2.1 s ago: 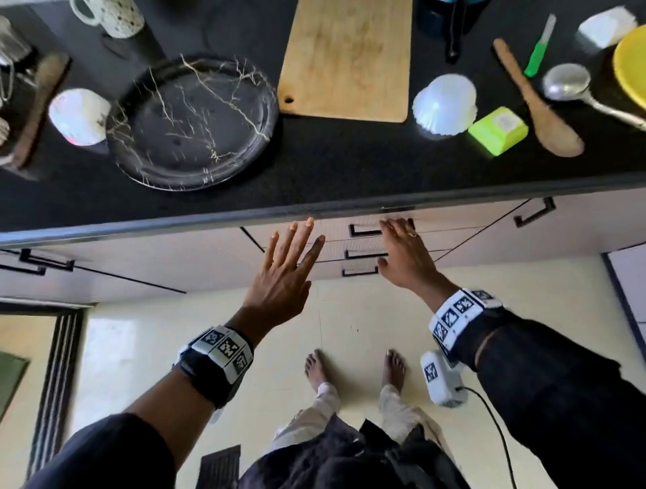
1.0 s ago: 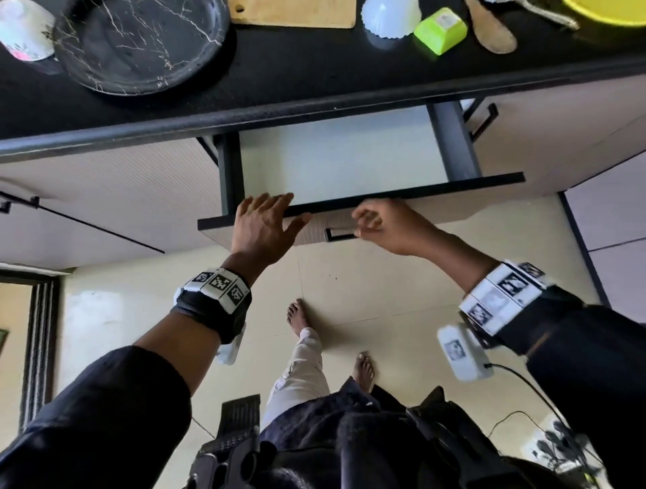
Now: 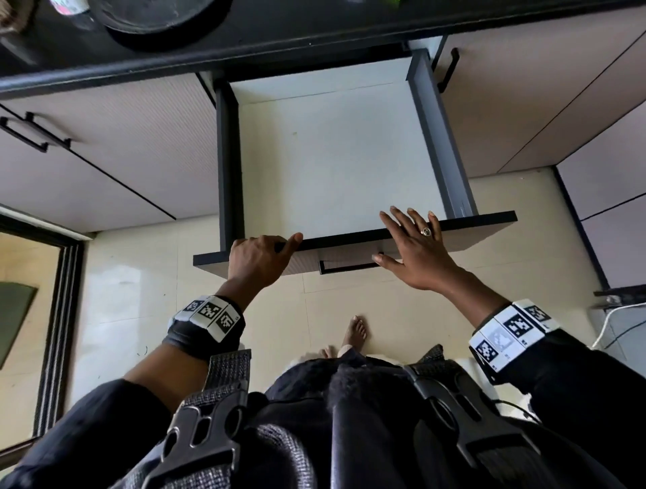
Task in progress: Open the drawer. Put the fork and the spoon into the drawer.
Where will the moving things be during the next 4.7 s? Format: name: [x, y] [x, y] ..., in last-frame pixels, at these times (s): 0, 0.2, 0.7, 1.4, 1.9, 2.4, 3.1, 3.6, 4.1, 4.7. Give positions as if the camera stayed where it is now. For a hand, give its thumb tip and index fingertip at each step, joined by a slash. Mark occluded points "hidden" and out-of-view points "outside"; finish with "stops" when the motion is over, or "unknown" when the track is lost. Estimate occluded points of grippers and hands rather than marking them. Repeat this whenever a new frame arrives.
steel fork: hidden hidden hidden outside outside outside outside outside [158, 204] [261, 213]
small steel spoon: hidden hidden hidden outside outside outside outside outside [93, 188] [208, 213]
left hand: [300, 238]/[288, 253] [297, 239]/[282, 255] [233, 235]/[228, 230] outside outside outside outside outside [98, 188]/[116, 163] [212, 211]/[228, 186]
right hand: [376, 256]/[384, 215] [374, 256]/[384, 221] [295, 203]/[330, 207] outside/[13, 153] outside outside outside outside [158, 202]/[167, 212] [260, 210]/[274, 186]

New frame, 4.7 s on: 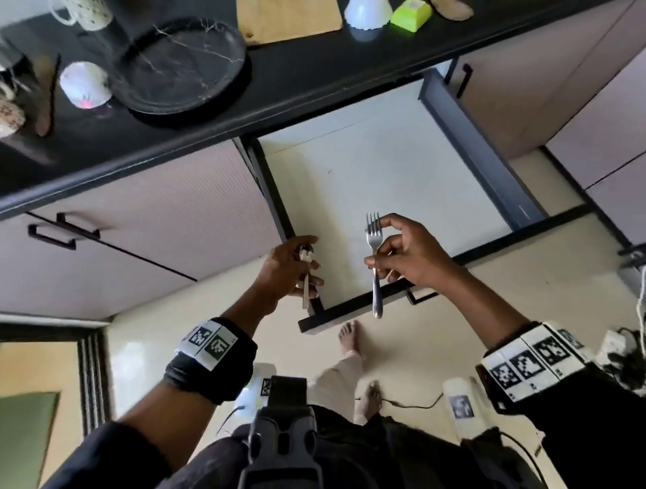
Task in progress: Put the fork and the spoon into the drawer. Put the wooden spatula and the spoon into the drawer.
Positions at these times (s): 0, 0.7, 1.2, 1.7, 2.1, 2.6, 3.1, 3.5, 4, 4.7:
steel fork: [376, 264] [345, 252] [342, 262] [339, 264] stops
small steel spoon: [307, 275] [323, 280] [333, 282] [329, 281] [327, 281] [327, 281] [327, 281] hidden hidden hidden
left hand: [306, 271]/[314, 242] [309, 256]/[313, 255] [323, 264]/[322, 258] [314, 248]/[316, 249] [313, 250]/[314, 250] [305, 247]/[312, 241] [220, 205]/[219, 198] [58, 219]/[51, 210] outside outside
right hand: [368, 261]/[374, 233] [343, 243]/[345, 243] [349, 254]/[344, 246] [340, 253]/[332, 243] [338, 256]/[331, 245] [337, 246]/[325, 226] [264, 186]/[259, 172] [119, 183]/[106, 165] outside [12, 99]/[28, 86]

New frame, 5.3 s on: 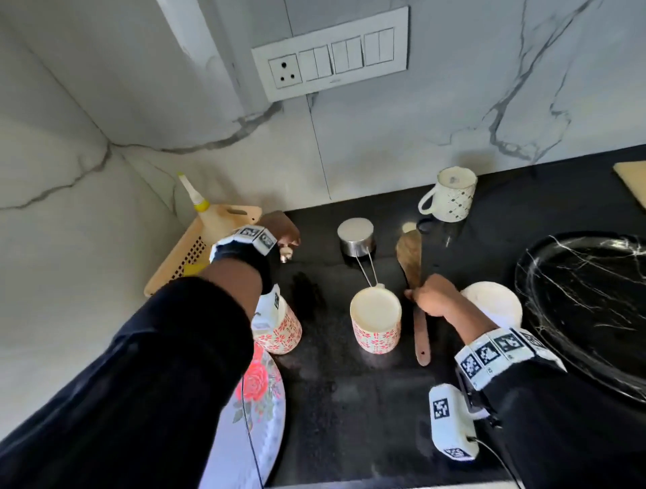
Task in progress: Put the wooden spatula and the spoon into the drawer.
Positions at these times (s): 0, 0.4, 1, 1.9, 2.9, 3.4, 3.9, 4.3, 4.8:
dark wooden spatula: [416, 294] [416, 290] [416, 292] [425, 291] outside hidden outside outside outside
steel measuring spoon: [286, 250] hidden hidden [307, 244] outside hidden hidden hidden outside
left hand: [294, 245]/[285, 245] [294, 258]/[286, 254] [334, 257]/[328, 255] [292, 247]/[298, 244] outside outside outside outside outside
right hand: [404, 294]/[421, 300] [405, 286]/[420, 291] [403, 286]/[418, 292] [416, 287]/[421, 296] unknown

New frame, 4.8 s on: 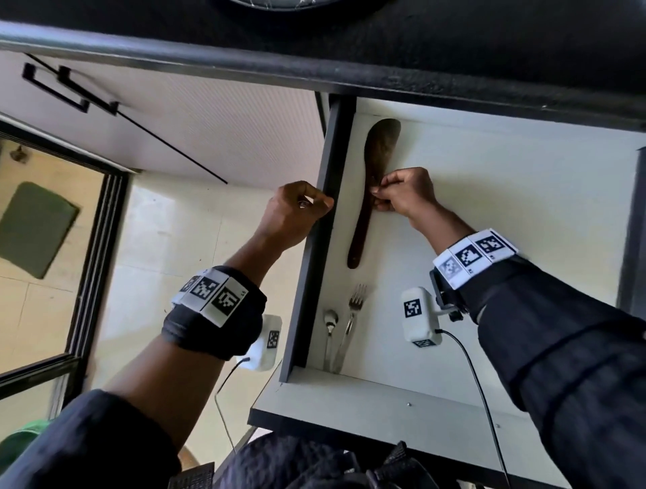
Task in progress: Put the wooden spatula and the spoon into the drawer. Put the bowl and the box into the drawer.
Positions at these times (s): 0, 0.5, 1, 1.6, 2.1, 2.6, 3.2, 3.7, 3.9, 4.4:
steel measuring spoon: [307, 203] [317, 247] [391, 297] [396, 314] [379, 328] [377, 333] [381, 339] [382, 329] stops
left hand: [330, 197]/[325, 201] [352, 188]/[346, 188] [393, 237]/[412, 229] [368, 290]/[373, 278] [354, 274]/[361, 275] [360, 275]/[368, 274] [365, 276]/[372, 274] [364, 282]/[381, 284] [378, 248]/[391, 246] [593, 160]/[600, 145]
right hand: [372, 194]/[382, 191] [360, 208]/[368, 211] [385, 285]/[399, 241] [391, 300]/[399, 283] [382, 305]/[391, 302] [387, 307]/[388, 304] [390, 312]/[390, 305] [384, 314]/[394, 292] [421, 263]/[437, 249] outside

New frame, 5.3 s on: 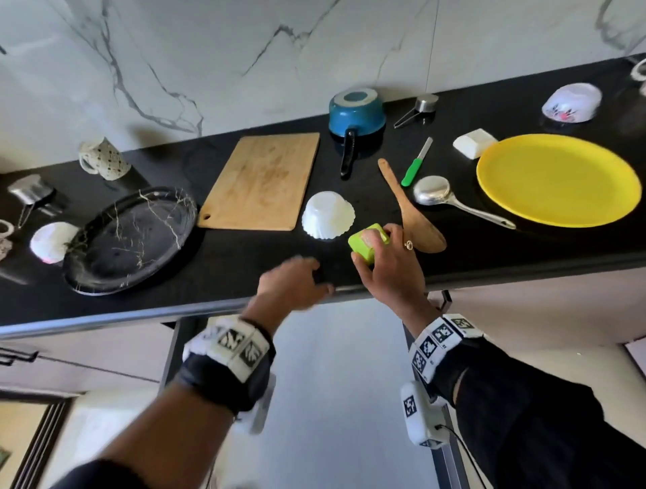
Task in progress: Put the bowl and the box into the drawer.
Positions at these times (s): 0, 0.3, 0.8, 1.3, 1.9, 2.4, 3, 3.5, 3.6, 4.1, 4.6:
white scalloped bowl: [328, 215] [328, 215] [335, 219] [327, 241] [312, 270] [324, 390] [315, 388] [326, 351] [329, 342] [333, 325] [333, 333]
small lime green box: [368, 242] [368, 240] [368, 240] [370, 241] [378, 243] [378, 342] [374, 319] [379, 320] stops
left hand: [330, 283]/[319, 260] [333, 229]/[326, 186] [355, 236]/[323, 204] [347, 257]/[317, 218] [337, 272]/[296, 243] [346, 399]/[313, 353] [336, 399]/[307, 355] [346, 362]/[317, 324] [348, 351]/[319, 316] [349, 335]/[321, 303] [380, 352]/[374, 318]
right hand: [358, 255]/[368, 238] [359, 254]/[364, 227] [362, 252]/[365, 226] [360, 252]/[365, 226] [371, 250]/[385, 221] [372, 354]/[379, 331] [361, 332]/[378, 305] [396, 364]/[400, 318] [395, 371]/[404, 326] [400, 362]/[404, 328] [405, 369]/[405, 333]

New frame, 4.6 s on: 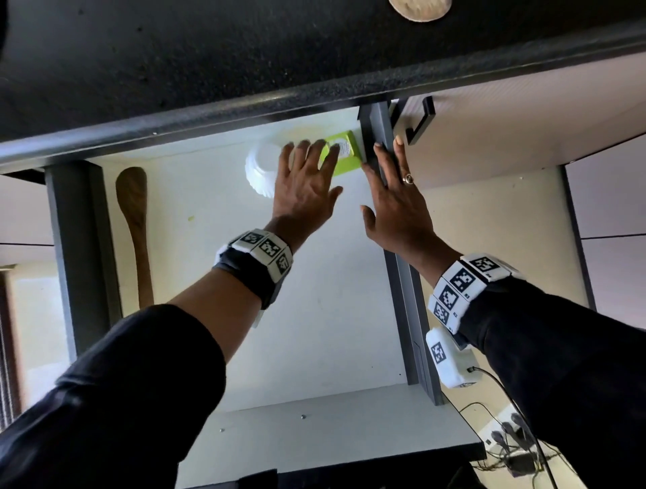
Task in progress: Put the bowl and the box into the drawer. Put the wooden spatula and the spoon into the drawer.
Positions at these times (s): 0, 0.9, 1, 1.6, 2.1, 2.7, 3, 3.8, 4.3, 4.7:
light wooden spatula: [420, 8] [420, 8] [420, 8] [420, 8] outside outside [330, 4] [300, 14] [162, 139] [38, 328]
large steel serving spoon: outside outside outside outside outside outside outside outside [355, 63] [150, 239]
left hand: [339, 190]/[331, 148] [318, 170]/[332, 144] [321, 173]/[330, 140] [313, 90]/[313, 36] [319, 79]/[295, 22] [314, 91]/outside [321, 86]/[298, 30] [323, 77]/[276, 55] [233, 161]/[171, 199] [70, 306]/[59, 334]
right hand: [368, 206]/[370, 164] [380, 211]/[369, 171] [378, 207]/[369, 168] [413, 83]/[414, 82] outside [407, 50]/outside outside outside [364, 61]/[373, 84] [185, 227]/[191, 237]

